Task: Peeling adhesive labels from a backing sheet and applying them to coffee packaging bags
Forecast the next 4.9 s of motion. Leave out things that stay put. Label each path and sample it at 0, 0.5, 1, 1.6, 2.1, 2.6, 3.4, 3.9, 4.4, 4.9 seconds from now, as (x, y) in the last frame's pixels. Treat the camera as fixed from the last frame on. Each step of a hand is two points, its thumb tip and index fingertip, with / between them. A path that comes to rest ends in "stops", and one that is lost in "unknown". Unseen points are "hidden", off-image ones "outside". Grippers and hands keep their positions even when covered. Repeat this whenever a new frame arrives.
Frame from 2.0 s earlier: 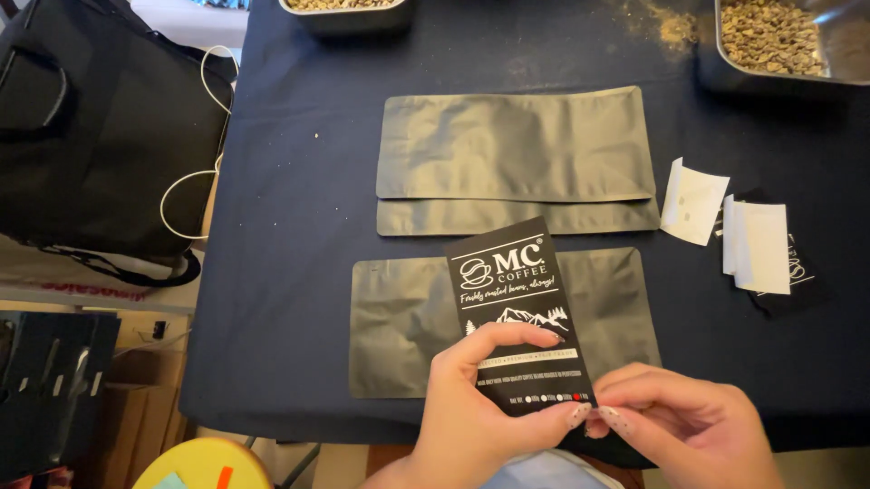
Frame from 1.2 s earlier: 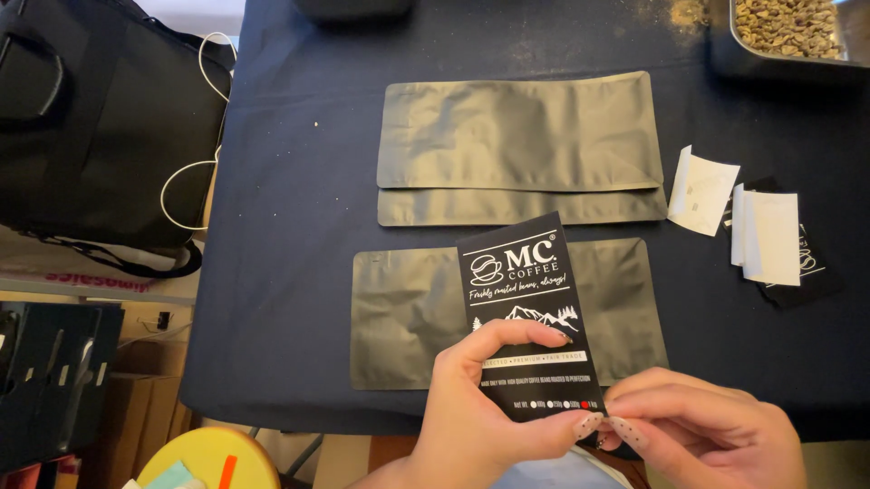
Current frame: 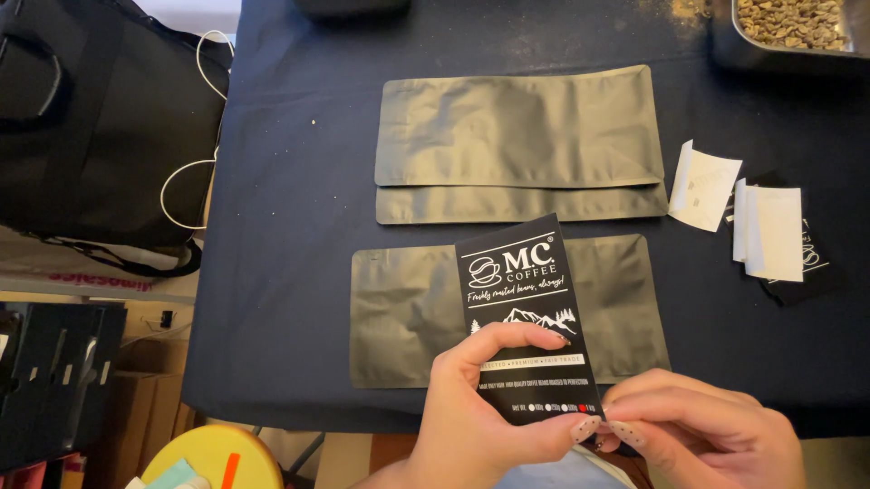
black MC Coffee label: (529, 322) (529, 322) (537, 319) (627, 337) (590, 327) (597, 308) (556, 310) (544, 323) (564, 388) (508, 313)
white label backing sheet: hidden hidden hidden hidden (582, 361) (594, 375) (557, 313) (545, 323) (565, 388) hidden
left hand: (589, 426)/(563, 349) (590, 424)/(562, 350) (594, 423)/(567, 351) (599, 405)/(596, 361) (529, 345)/(550, 343) (550, 366)/(577, 359) (549, 345)/(549, 319) (520, 325)/(527, 317) (514, 433)/(511, 389) (474, 305)/(462, 259)
right hand: (614, 425)/(604, 429) (613, 426)/(606, 430) (624, 425)/(610, 428) (595, 398)/(590, 388) (624, 383)/(621, 386) (620, 344)/(606, 352) (580, 353)/(584, 356) (572, 370)/(629, 300) (602, 421)/(600, 338) (625, 324)/(632, 302)

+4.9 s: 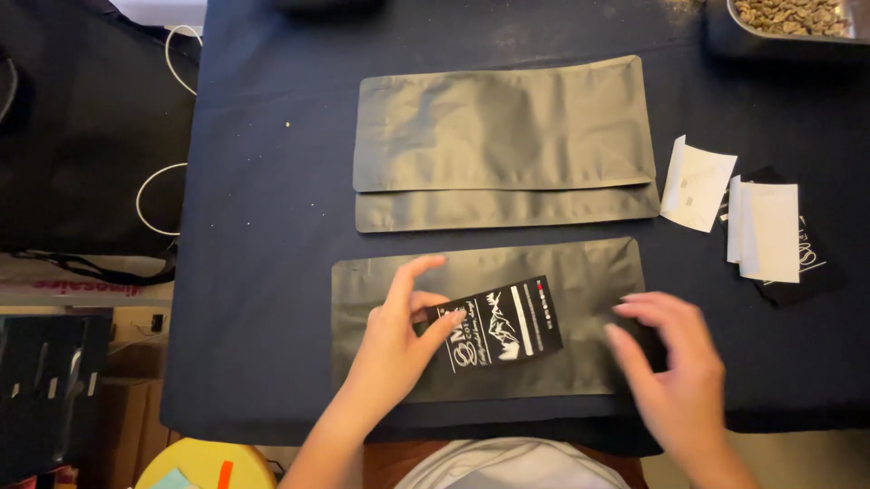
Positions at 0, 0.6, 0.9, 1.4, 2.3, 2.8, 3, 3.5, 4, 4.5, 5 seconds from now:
left hand: (459, 319)/(446, 270) (465, 298)/(456, 241) (465, 299)/(447, 232) (465, 298)/(439, 228) (464, 301)/(438, 230) (466, 299)/(438, 230) (465, 300)/(437, 231) (467, 304)/(443, 236) (554, 380)/(529, 293) (558, 381)/(528, 292) (540, 349)/(525, 292)
right hand: (616, 334)/(623, 311) (549, 334)/(540, 292) (550, 334)/(540, 293) (551, 334)/(544, 290) (560, 332)/(551, 308) (557, 327)/(548, 308) (555, 329)/(549, 307) (555, 333)/(550, 307) (555, 334)/(549, 307) (558, 330)/(550, 294) (558, 309)/(543, 281)

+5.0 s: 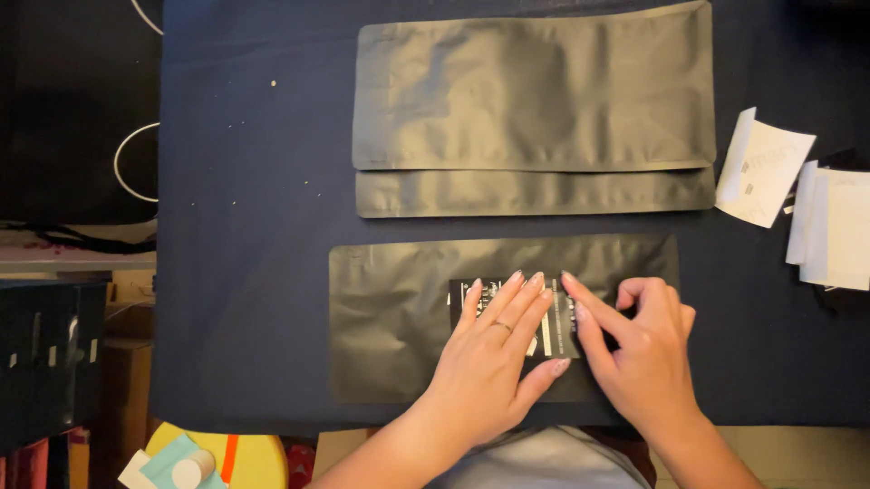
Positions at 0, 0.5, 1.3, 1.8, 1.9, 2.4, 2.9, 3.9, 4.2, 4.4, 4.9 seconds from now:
black MC Coffee label: (514, 319) (516, 325) (503, 319) (511, 336) (512, 336) (517, 335) (514, 343) (502, 361) (509, 358) (512, 354) (526, 362)
white label backing sheet: hidden hidden (496, 325) (761, 295) (743, 263) (735, 293) stops
matte black coffee bag: (506, 321) (506, 321) (506, 321) (506, 321) (506, 321) (510, 322) (510, 339) (512, 346) (514, 347) (514, 348) (520, 360)
left hand: (564, 365)/(549, 295) (477, 337)/(474, 283) (426, 283)/(479, 295) (508, 342)/(483, 278) (508, 351)/(485, 276) (502, 374)/(483, 275) (567, 445)/(567, 341) (476, 466)/(471, 383) (475, 453)/(474, 379) (475, 456)/(477, 380) (507, 447)/(490, 374)
right hand: (584, 311)/(568, 279) (604, 310)/(593, 280) (539, 329)/(537, 336) (779, 361)/(784, 355) (744, 324)/(772, 300) (543, 341)/(561, 248) (563, 373)/(562, 266) (454, 383)/(453, 312) (478, 363)/(472, 303) (552, 345)/(536, 297) (607, 334)/(595, 298)

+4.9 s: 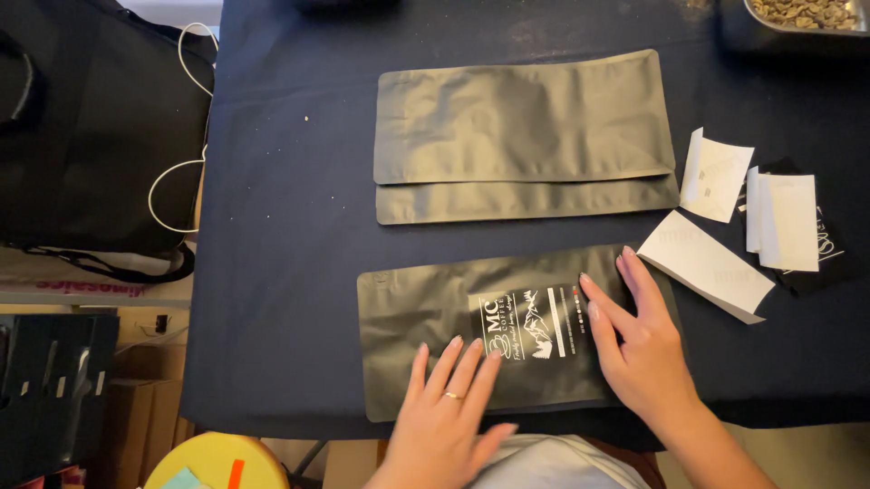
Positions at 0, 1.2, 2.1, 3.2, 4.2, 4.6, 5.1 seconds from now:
black MC Coffee label: (530, 325) (435, 323) (533, 131) (539, 140) stops
matte black coffee bag: (525, 333) (420, 335) (533, 140) stops
matte black coffee bag: (523, 120) (519, 116) (518, 367) (554, 312) (533, 322) stops
black MC Coffee label: hidden hidden hidden (790, 249) (536, 281) (539, 289) (541, 291)
left hand: (517, 426)/(499, 353) (368, 404)/(405, 358) (501, 174)/(524, 147) (614, 386)/(624, 344) (595, 373)/(578, 317) (603, 391)/(576, 327) (605, 397)/(578, 329)
right hand: (599, 312)/(586, 282) (575, 216)/(573, 151) (655, 445)/(637, 398) (818, 333)/(791, 284) (615, 386)/(606, 379) (619, 397)/(604, 391) (622, 400)/(610, 403)

